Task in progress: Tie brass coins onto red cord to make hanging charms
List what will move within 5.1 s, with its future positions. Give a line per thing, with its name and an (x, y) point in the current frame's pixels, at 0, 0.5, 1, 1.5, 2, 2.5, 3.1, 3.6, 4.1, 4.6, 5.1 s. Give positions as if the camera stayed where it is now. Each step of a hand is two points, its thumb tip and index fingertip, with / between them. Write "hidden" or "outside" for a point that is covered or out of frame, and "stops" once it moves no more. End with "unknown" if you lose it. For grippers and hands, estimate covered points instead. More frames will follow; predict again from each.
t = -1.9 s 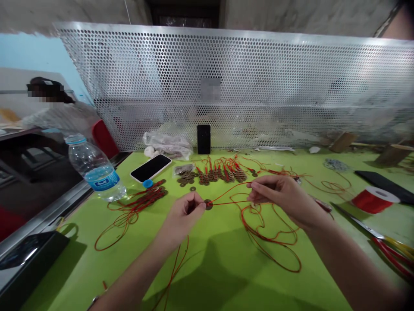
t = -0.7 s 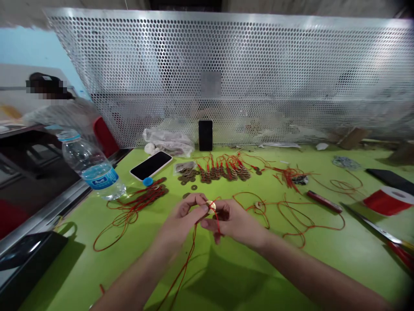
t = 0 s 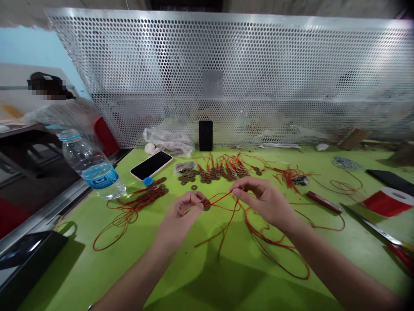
red cord with brass coin charm: (208, 205) (205, 207) (210, 214) (210, 210) (212, 212) (215, 212) (219, 217) (220, 221) (216, 220) (219, 217) (215, 221)
left hand: (207, 203)/(201, 210) (205, 204)/(194, 210) (210, 213)/(201, 217) (207, 210)/(198, 217) (211, 209)/(203, 215) (214, 212)/(209, 216) (215, 213)/(214, 217) (217, 221)/(215, 226) (214, 220)/(213, 226) (216, 216)/(216, 207) (219, 220)/(224, 216)
right hand: (232, 191)/(231, 193) (297, 168)/(295, 166) (264, 208)/(259, 207) (207, 215)/(200, 222) (210, 217)/(209, 223) (219, 215)/(215, 217) (216, 220)/(215, 222) (216, 228)/(217, 225) (219, 224)/(219, 223) (220, 217)/(220, 220) (217, 224)/(216, 226)

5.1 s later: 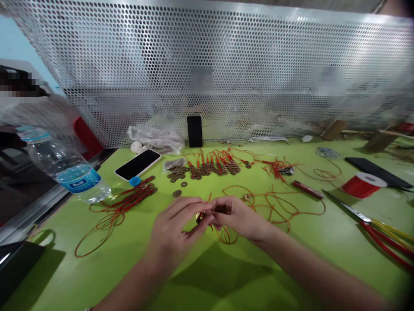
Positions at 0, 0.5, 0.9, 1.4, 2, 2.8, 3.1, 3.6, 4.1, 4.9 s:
red cord with brass coin charm: (202, 216) (204, 214) (205, 215) (201, 216) (201, 214) (205, 212) (202, 210) (203, 211) (203, 213) (180, 213)
left hand: (206, 215)/(211, 210) (213, 218)/(216, 206) (211, 218)/(217, 211) (199, 216)/(208, 213) (200, 216)/(199, 221) (203, 212)/(198, 223) (200, 206)/(195, 218) (201, 208)/(196, 220) (203, 209)/(197, 221) (180, 214)/(171, 227)
right hand: (204, 219)/(204, 222) (207, 218)/(205, 216) (208, 215)/(204, 216) (202, 213)/(207, 218) (205, 212)/(207, 217) (208, 211)/(209, 215) (211, 212)/(204, 206) (211, 215)/(206, 212) (214, 215)/(209, 218) (208, 211)/(208, 214)

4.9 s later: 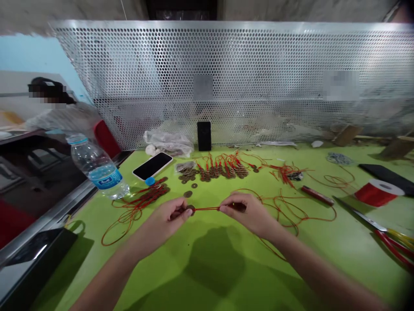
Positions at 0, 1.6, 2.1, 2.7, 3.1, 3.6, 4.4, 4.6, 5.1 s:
red cord with brass coin charm: (193, 210) (74, 272) (149, 241) (177, 235) (197, 226) (209, 211) (206, 211) (206, 211) (198, 195)
right hand: (218, 209)/(218, 213) (79, 270)/(82, 277) (150, 240)/(151, 240) (176, 236)/(175, 239) (194, 227)/(190, 225) (210, 215)/(210, 222) (206, 214)/(205, 214) (203, 216)/(203, 216) (220, 197)/(218, 204)

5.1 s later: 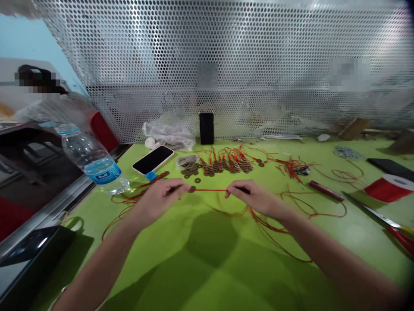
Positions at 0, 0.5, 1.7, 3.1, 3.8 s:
red cord with brass coin charm: (204, 190) (197, 196) (183, 183) (206, 202) (192, 202)
left hand: (191, 188)/(182, 200) (191, 189)/(186, 204) (169, 176)/(158, 191) (204, 203)/(194, 217) (189, 202)/(187, 210)
right hand: (227, 192)/(224, 200) (210, 191)/(210, 195) (222, 189)/(224, 195) (220, 202)/(216, 202) (224, 201)/(224, 201)

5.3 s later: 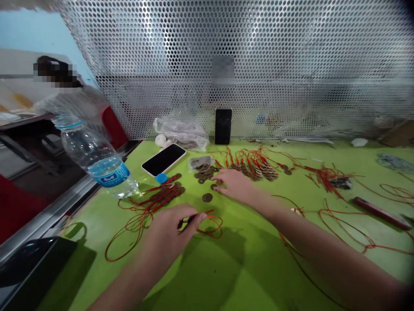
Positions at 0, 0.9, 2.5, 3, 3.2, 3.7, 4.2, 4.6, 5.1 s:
red cord with brass coin charm: (206, 219) (196, 209) (197, 205) (207, 215) (209, 220) (206, 231) (210, 233) (216, 232) (214, 228)
brass coin: (214, 187) (205, 193) (215, 212) (203, 220) (204, 229) (202, 236) (208, 236) (217, 231) (217, 231)
left hand: (204, 214)/(195, 233) (196, 203)/(191, 223) (197, 201)/(199, 216) (209, 209)/(211, 227) (210, 216)/(211, 235) (207, 219)/(204, 241) (215, 220)/(209, 249) (216, 226)/(215, 248) (214, 228)/(212, 232)
right hand: (214, 189)/(212, 183) (209, 197)/(215, 197) (271, 123)/(276, 120) unknown

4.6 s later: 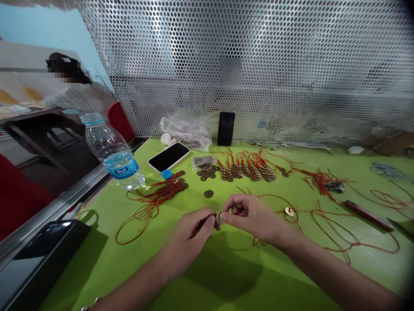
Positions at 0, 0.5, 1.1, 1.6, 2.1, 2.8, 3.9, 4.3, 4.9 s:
red cord with brass coin charm: (217, 221) (216, 218) (216, 216) (214, 212) (210, 211) (205, 209) (210, 214) (212, 213) (215, 216)
brass coin: (219, 218) (219, 218) (218, 215) (213, 209) (205, 207) (201, 207) (206, 210) (212, 209) (216, 214)
left hand: (218, 216)/(215, 235) (216, 218)/(213, 221) (214, 213)/(214, 218) (213, 215)/(211, 210) (210, 210)/(201, 214) (206, 203)/(193, 210) (214, 211)/(199, 214) (215, 213)/(204, 218) (211, 210)/(214, 209)
right hand: (218, 221)/(222, 219) (218, 220)/(221, 219) (218, 217)/(217, 217) (215, 210)/(215, 213) (218, 209)/(211, 201) (221, 216)/(211, 220) (280, 195)/(276, 197) (209, 217)/(211, 217) (214, 219)/(213, 216)

